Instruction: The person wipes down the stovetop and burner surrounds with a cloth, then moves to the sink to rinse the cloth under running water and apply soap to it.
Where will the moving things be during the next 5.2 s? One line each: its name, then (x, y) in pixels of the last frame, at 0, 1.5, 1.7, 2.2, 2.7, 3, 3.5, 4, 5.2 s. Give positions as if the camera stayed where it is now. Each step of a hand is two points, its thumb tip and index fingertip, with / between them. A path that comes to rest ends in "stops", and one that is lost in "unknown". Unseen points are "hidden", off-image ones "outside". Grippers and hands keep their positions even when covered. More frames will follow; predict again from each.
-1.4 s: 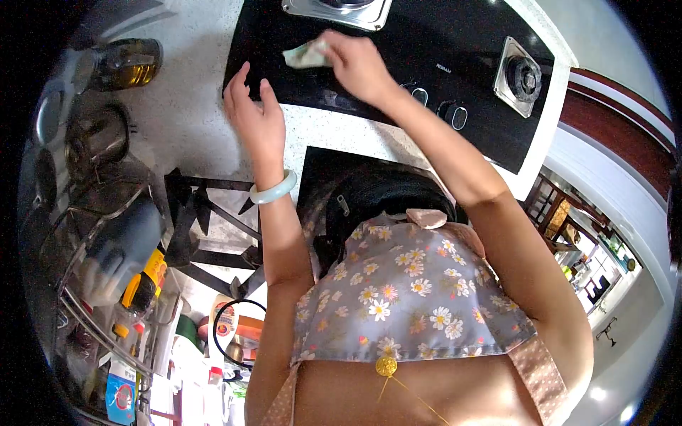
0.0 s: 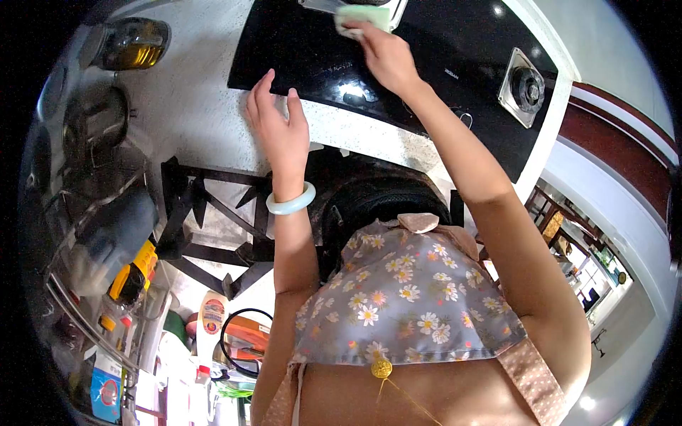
pale green cleaning cloth: (361, 20) (352, 94) (382, 112) (489, 137) (379, 310) (312, 371) (261, 386) (220, 377) (205, 363)
left hand: (294, 93)/(273, 72) (308, 142)/(291, 124) (331, 181)/(310, 165) (359, 261)/(340, 252) (327, 344)/(312, 339) (316, 371)/(308, 369) (279, 386)/(274, 384) (215, 381)/(212, 377) (203, 364)/(202, 361)
right hand: (353, 39)/(345, 24) (347, 115)/(338, 97) (381, 130)/(371, 114) (485, 146)/(480, 134) (406, 307)/(380, 306) (316, 372)/(306, 375) (255, 388)/(254, 386) (216, 377)/(215, 376) (207, 369)/(201, 361)

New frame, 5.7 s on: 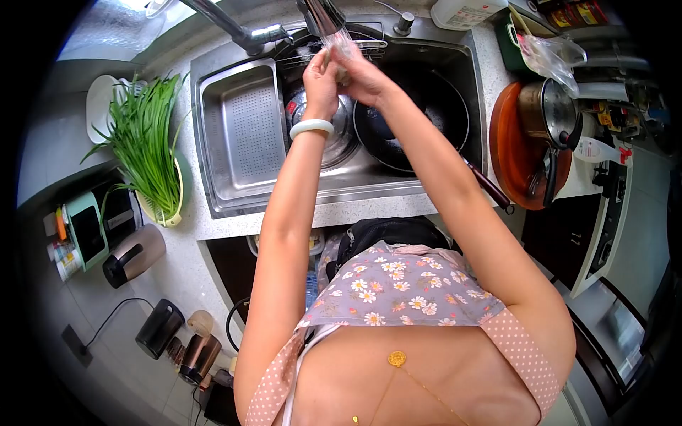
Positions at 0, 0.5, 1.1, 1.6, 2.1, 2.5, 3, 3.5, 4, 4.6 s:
pale green cleaning cloth: (341, 62) (341, 60) (341, 62) (343, 63) (339, 64) (339, 55) (330, 53) (337, 58) (340, 63) (337, 76)
left hand: (336, 54)/(336, 45) (314, 88)/(309, 81) (324, 57)/(327, 54) (338, 51)/(339, 43) (307, 60)/(312, 56) (336, 59)/(337, 59) (308, 55)/(325, 53) (328, 36)/(338, 46) (325, 55)/(331, 50) (325, 64)/(336, 59)
right hand: (334, 48)/(329, 41) (335, 39)/(337, 51) (350, 45)/(342, 42) (355, 35)/(335, 43) (343, 29)/(332, 41) (346, 28)/(330, 34) (341, 62)/(335, 53) (389, 49)/(375, 49) (355, 52)/(354, 43) (354, 57)/(347, 46)

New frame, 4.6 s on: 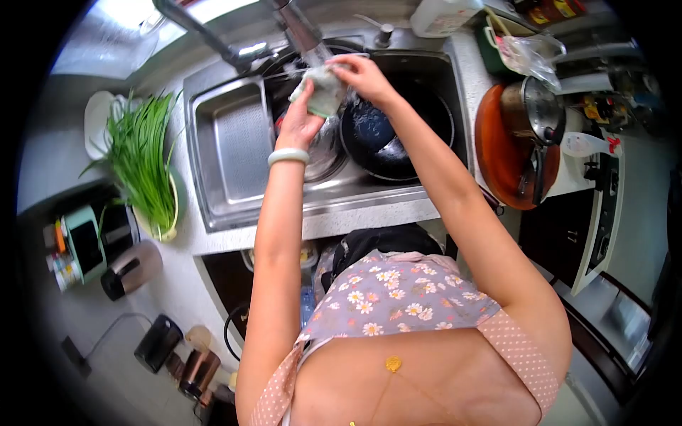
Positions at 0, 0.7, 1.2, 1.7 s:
pale green cleaning cloth: (321, 91) outside outside (379, 61)
left hand: (309, 79)/(319, 74) outside outside (366, 63)/(374, 48)
right hand: (335, 71)/(329, 61) outside outside (389, 67)/(391, 53)

